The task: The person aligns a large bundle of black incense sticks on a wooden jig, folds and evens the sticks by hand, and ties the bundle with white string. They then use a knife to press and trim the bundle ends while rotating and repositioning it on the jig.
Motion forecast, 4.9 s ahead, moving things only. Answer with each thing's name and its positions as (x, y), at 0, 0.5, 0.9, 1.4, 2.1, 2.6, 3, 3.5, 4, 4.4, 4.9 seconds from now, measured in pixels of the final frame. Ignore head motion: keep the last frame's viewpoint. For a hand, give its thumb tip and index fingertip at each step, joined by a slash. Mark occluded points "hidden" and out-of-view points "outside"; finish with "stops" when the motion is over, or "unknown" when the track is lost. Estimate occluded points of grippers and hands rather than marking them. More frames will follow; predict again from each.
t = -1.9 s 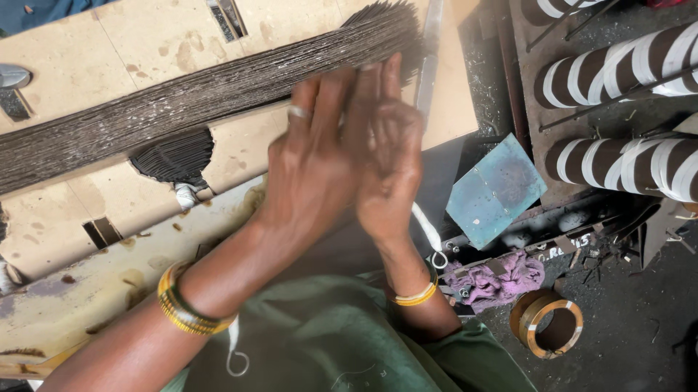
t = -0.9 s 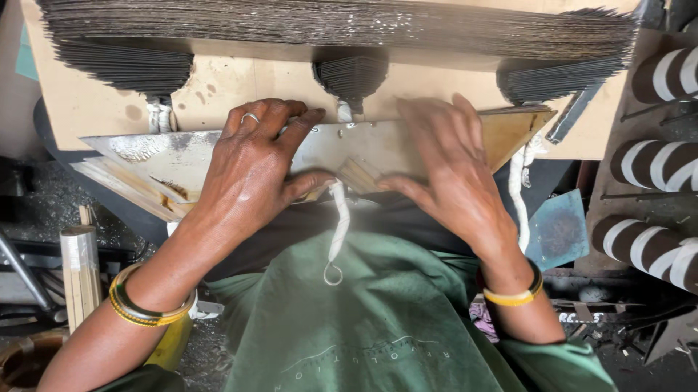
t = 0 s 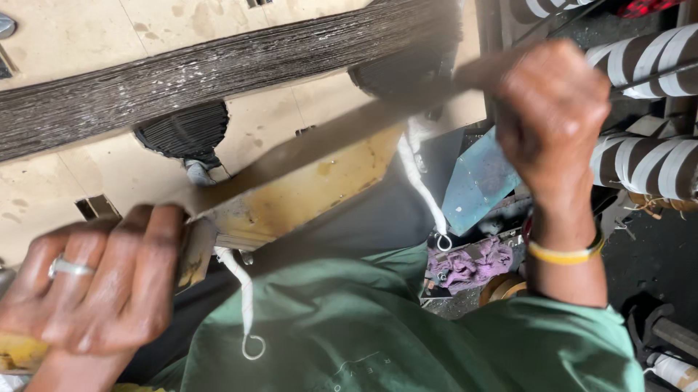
thin yellowish notched metal sheet: (234, 187) (232, 124) (184, 116) (142, 97) (137, 117) hidden hidden hidden hidden hidden hidden
thin yellowish notched metal sheet: (234, 221) (234, 221) (234, 221) (234, 221) (234, 221) (234, 221) (234, 221) (234, 221) (234, 221) (213, 213) (216, 216)
left hand: (145, 221)/(156, 203) (203, 144)/(189, 144) (159, 138)/(147, 140) (103, 114)/(100, 109) (126, 106)/(108, 108) (102, 134)/outside (80, 133)/outside (106, 138)/(34, 42) (215, 255)/(167, 209) (215, 259)/(157, 208) (207, 266)/(157, 221)
right hand: (507, 83)/(479, 75) (525, 24)/(511, 14) (522, 23)/(499, 3) (481, 6)/outside (467, 18)/outside (333, 96)/(278, 42) (316, 63)/(250, 70) (297, 51)/(229, 66) (260, 229)/(233, 171) (255, 227)/(236, 183) (260, 235)/(252, 188)

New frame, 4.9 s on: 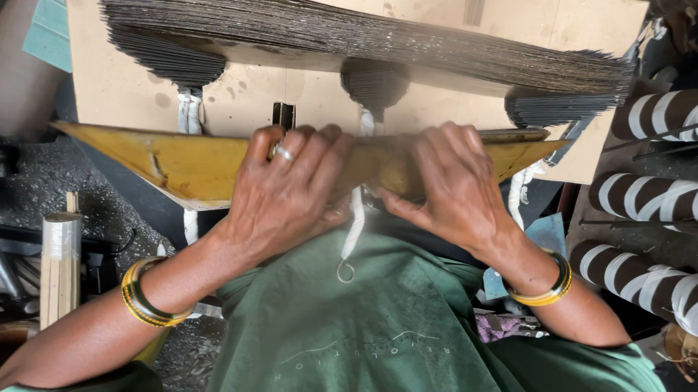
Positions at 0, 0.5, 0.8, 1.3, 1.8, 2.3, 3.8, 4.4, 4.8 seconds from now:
thin yellowish notched metal sheet: (360, 161) (364, 182) (346, 156) (335, 48) (338, 43) (351, 60) (337, 54) (337, 53) (341, 85)
left hand: (338, 195)/(341, 138) (339, 191)/(349, 176) (247, 152)/(251, 137) outside outside (121, 15)/(111, 25) (127, 26)/(118, 20) (132, 38)/(126, 34) (136, 39)/(118, 18)
right hand: (386, 192)/(408, 148) (430, 192)/(426, 174) (442, 168)/(439, 168) (445, 96)/(441, 94) (407, 71)/(418, 69) (422, 97)/(437, 97) (416, 82)/(422, 76) (404, 80)/(410, 70) (414, 85)/(403, 73)

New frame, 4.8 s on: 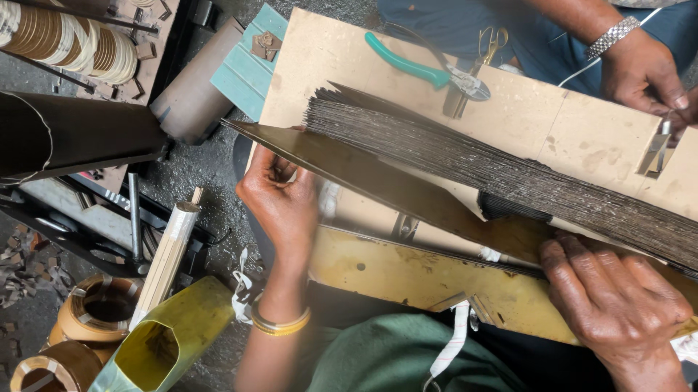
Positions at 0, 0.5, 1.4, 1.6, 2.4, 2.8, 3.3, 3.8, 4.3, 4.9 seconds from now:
knife with black taped handle: outside outside outside outside outside outside outside outside (669, 349) (651, 349)
thin yellowish notched metal sheet: (480, 229) (486, 202) (512, 220) (515, 214) (541, 224) (520, 231) (532, 226) stops
left hand: (303, 148)/(296, 131) (303, 138)/(293, 139) (316, 166)/(295, 151) (319, 165)/(298, 153) (511, 214)/(525, 213) (501, 221)/(505, 219) (501, 219)/(517, 221) (509, 216)/(511, 222) (493, 209)/(514, 211) (497, 207)/(523, 206)
right hand: (566, 251)/(557, 237) (565, 234)/(559, 208) (619, 262)/(644, 254) (623, 257)/(639, 255) (626, 257)/(628, 247) outside outside outside (675, 343)/(680, 346) (665, 379)/(649, 362)

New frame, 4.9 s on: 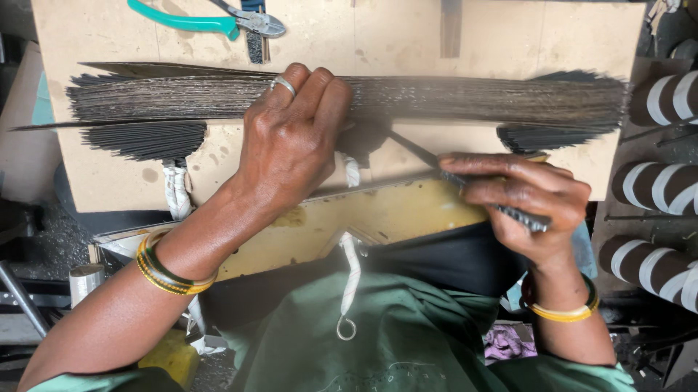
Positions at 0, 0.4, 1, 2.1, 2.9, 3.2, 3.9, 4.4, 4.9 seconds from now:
knife with black taped handle: (454, 179) (517, 172) (575, 167) stops
thin yellowish notched metal sheet: (345, 212) (345, 212) (345, 212) (345, 212) (350, 214) (351, 221) (384, 189) (405, 148) (371, 122)
left hand: (321, 117)/(332, 104) (329, 121)/(335, 109) (225, 139)/(252, 44) (278, 124)/(308, 49) (336, 260)/(317, 201) (335, 269)/(314, 213) (331, 196)/(336, 191) (394, 156)/(389, 145) (352, 124)/(356, 126)

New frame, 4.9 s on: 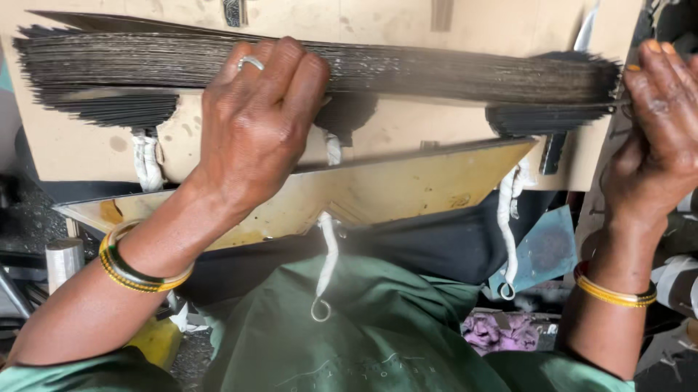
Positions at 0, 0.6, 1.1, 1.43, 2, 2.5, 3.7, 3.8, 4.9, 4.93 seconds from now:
thin yellowish notched metal sheet: (325, 193) (325, 193) (325, 193) (325, 193) (324, 187) (333, 187) (281, 88) (295, 90) (338, 96) (337, 94)
left hand: (307, 90)/(308, 91) (297, 92)/(292, 75) (277, 99)/outside (259, 97)/(274, 27) (307, 235)/(287, 170) (297, 229)/(302, 194) (10, 83)/outside (29, 96)/(5, 96) (313, 93)/(300, 82) (313, 93)/(299, 81)
right hand: (644, 112)/(626, 82) (584, 116)/(603, 71) (454, 109)/(408, 80) (441, 95)/(390, 75) (355, 224)/(356, 164) (360, 217)/(386, 185) (374, 101)/(372, 93) (387, 93)/(386, 94) (383, 92)/(380, 85) (381, 93)/(377, 86)

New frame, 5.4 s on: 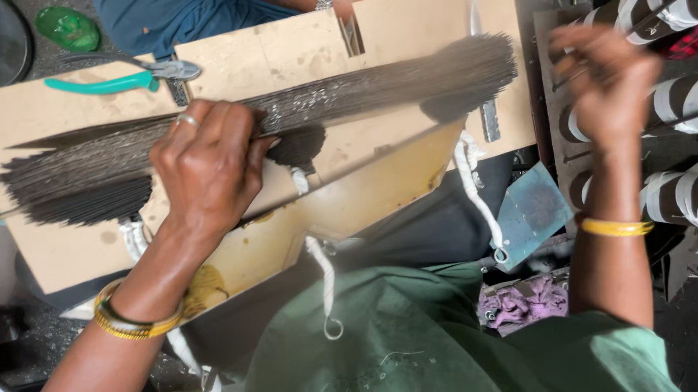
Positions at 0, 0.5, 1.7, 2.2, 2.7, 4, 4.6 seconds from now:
knife with black taped handle: (489, 113) (513, 123) (353, 159) (381, 159) (365, 41) (407, 52) (408, 58)
left hand: (264, 141)/(247, 134) (273, 137)/(253, 130) (263, 128)/(256, 121) (262, 124)/(256, 119) (275, 136)/(257, 120) (211, 153)/(186, 58) (225, 152)/(202, 62)
right hand: (569, 69)/(556, 42) (518, 117)/(501, 105) (400, 155)/(407, 144) (424, 156)/(434, 142) (370, 60)/(369, 28) (417, 103)/(411, 61) (405, 98)/(415, 50)

